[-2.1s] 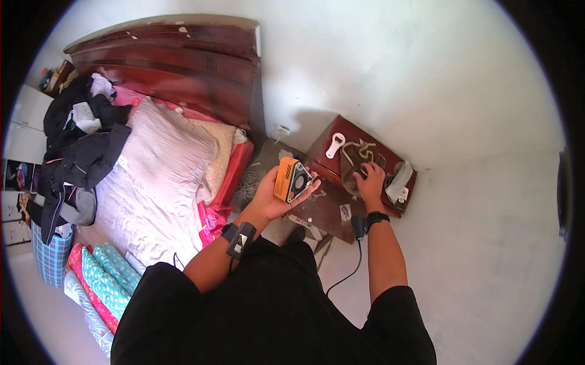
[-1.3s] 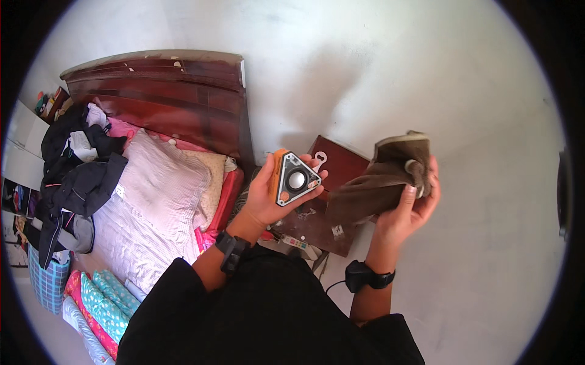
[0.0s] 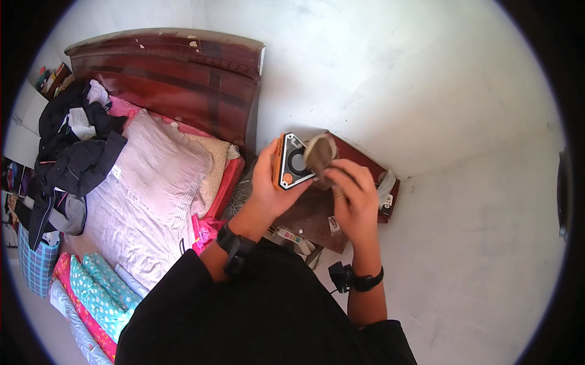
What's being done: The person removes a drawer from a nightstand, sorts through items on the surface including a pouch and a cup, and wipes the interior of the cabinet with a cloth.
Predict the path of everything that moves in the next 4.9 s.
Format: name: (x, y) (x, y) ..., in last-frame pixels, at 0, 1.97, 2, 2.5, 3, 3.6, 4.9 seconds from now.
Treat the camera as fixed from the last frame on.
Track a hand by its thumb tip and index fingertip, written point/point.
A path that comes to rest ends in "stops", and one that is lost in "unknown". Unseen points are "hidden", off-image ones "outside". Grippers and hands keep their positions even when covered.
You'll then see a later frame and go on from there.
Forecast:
orange triangular speaker: (292, 162) (304, 171) (302, 172) (277, 175) (286, 174) (275, 168) (281, 178)
brown cloth: (321, 158) (330, 167) (330, 167) (292, 164) (323, 187) (310, 200) (286, 223)
left hand: (272, 140)/(296, 139) (282, 145)/(305, 140) (280, 146)/(302, 142) (256, 142)/(278, 145) (255, 145)/(270, 150) (227, 142)/(258, 134) (259, 132)/(274, 136)
right hand: (336, 183)/(331, 168) (332, 165)/(339, 144) (333, 166)/(341, 146) (292, 193)/(286, 172) (330, 179)/(341, 157) (331, 199)/(345, 175) (291, 211)/(301, 162)

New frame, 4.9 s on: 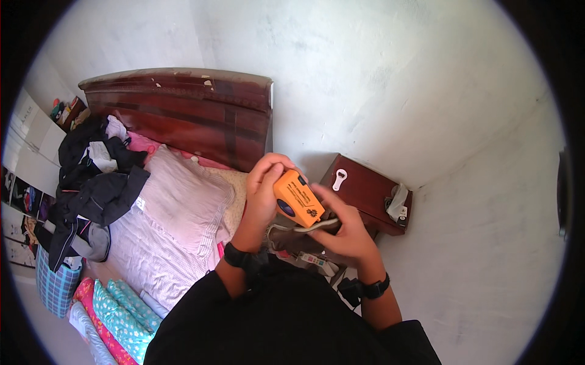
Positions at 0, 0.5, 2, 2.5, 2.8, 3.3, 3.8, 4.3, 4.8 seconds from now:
orange triangular speaker: (298, 198) (310, 191) (309, 189) (308, 191) (310, 189) (310, 189) (307, 193) (326, 210) (323, 205)
brown cloth: (306, 237) (312, 237) (316, 234) (313, 233) (312, 232) (313, 234) (329, 222) (343, 193) (339, 193)
left hand: (276, 162)/(289, 163) (300, 180)/(312, 167) (313, 208)/(314, 162) (314, 210)/(314, 163) (318, 208)/(315, 161) (318, 210)/(316, 165) (317, 213)/(313, 171) (326, 225)/(330, 175) (326, 220)/(323, 178)
right hand: (310, 226)/(314, 184) (311, 212)/(322, 180) (314, 213)/(316, 188) (317, 215)/(317, 191) (318, 214)/(319, 190) (321, 214)/(319, 191) (344, 199)/(349, 187) (344, 193)/(340, 186) (340, 187)/(338, 179)

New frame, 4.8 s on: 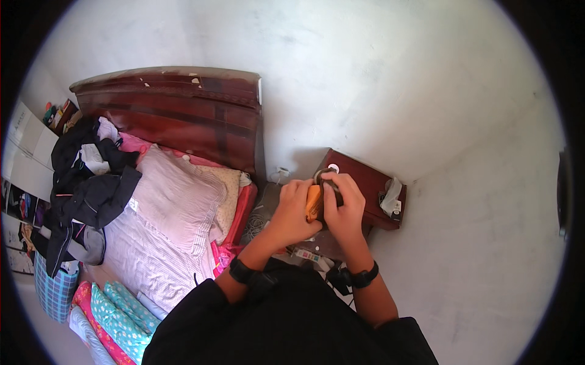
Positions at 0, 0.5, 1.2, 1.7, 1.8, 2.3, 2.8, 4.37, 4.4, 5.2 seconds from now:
orange triangular speaker: (313, 202) (304, 203) (291, 205) (265, 200) (266, 197) (281, 211) (279, 198) (265, 180) (273, 177) (363, 176)
brown cloth: (328, 190) (305, 201) (322, 212) (317, 201) (316, 200) (300, 190) (305, 185) (302, 219) (308, 221) (383, 288)
left hand: (316, 218)/(311, 175) (311, 222)/(313, 195) (285, 215)/(297, 179) (257, 208)/(276, 173) (251, 204)/(271, 171) (278, 204)/(288, 176) (270, 186)/(278, 171) (239, 170)/(266, 155) (248, 167)/(270, 153) (359, 187)/(360, 164)
right hand: (328, 184)/(326, 176) (309, 215)/(305, 205) (333, 192)/(334, 182) (332, 197)/(336, 175) (329, 203)/(333, 178) (306, 198)/(296, 179) (313, 202)/(302, 190) (317, 218)/(317, 204) (324, 226)/(323, 212) (393, 293)/(401, 286)

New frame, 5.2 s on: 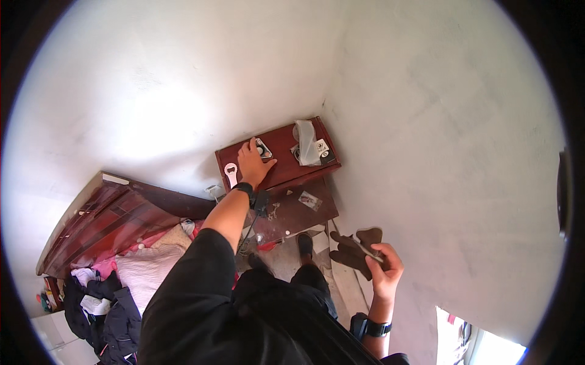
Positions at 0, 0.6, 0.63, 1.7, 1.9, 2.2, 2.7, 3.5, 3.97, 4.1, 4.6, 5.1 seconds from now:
orange triangular speaker: (261, 150) (249, 166) stops
brown cloth: (357, 250) (295, 206) (295, 193) (240, 173) stops
small printed card box: (310, 201) (310, 201) (310, 201) (310, 201) (310, 201) (310, 201) (317, 197) (306, 151) (282, 153) stops
white cigarette: hidden hidden hidden hidden hidden (264, 295) (279, 308) (244, 306) hidden hidden hidden hidden
left hand: (270, 159)/(252, 138) (279, 233)/(268, 197) (280, 228)/(268, 193) (235, 261)/(237, 259) (248, 273)/(249, 273) (262, 295)/(261, 293) (278, 310)/(277, 308) (247, 304)/(249, 303) (265, 319)/(266, 320) (267, 299)/(269, 299) (269, 297)/(271, 293) (274, 301)/(275, 297)
right hand: (367, 257)/(371, 246) (296, 230)/(300, 208) (286, 214)/(292, 190) (320, 246)/(317, 247) (315, 251)/(313, 251) (314, 219)/(319, 209) (315, 204)/(319, 200) (306, 153)/(305, 145) (307, 264)/(303, 261) (333, 249)/(328, 246) (320, 205)/(317, 204) (272, 179)/(272, 176)

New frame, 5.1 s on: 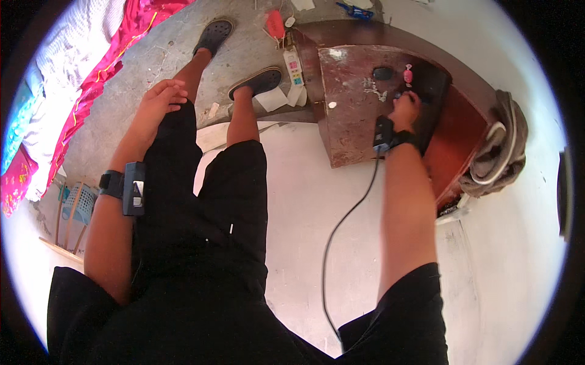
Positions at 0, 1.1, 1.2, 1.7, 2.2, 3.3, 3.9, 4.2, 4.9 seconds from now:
blue laser pointer: (402, 94) (326, 223) (326, 236) (391, 231) (427, 267) (466, 257) (478, 280) (500, 263) (484, 258)
left hand: (175, 84)/(183, 82) (319, 283)/(360, 268) (317, 289)/(357, 275) (389, 156)/(421, 131) (423, 212)/(446, 187) (478, 285)/(501, 265) (471, 317)/(483, 318) (506, 288)/(511, 268) (513, 270)/(514, 258)
right hand: (404, 90)/(406, 87) (294, 205)/(333, 195) (299, 212)/(339, 205) (374, 273)/(408, 270) (408, 309)/(439, 308) (432, 251)/(454, 240) (462, 252)/(492, 244) (478, 271)/(502, 233) (481, 251)/(483, 219)

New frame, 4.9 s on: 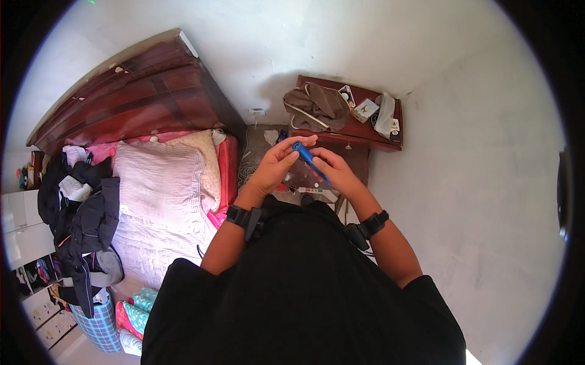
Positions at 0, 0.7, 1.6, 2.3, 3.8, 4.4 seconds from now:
blue laser pointer: (310, 161) (318, 164) (375, 142) (365, 116) (361, 118) (355, 111)
left hand: (300, 150)/(309, 137) (310, 152)/(321, 140) (262, 159)/(270, 158) (206, 208)/(211, 204) (218, 240)/(220, 236) (213, 243)/(215, 238)
right hand: (314, 158)/(306, 156) (321, 162)/(313, 156) (371, 127)/(368, 132) (365, 119)/(369, 114) (355, 109)/(358, 114) (353, 108)/(357, 105)

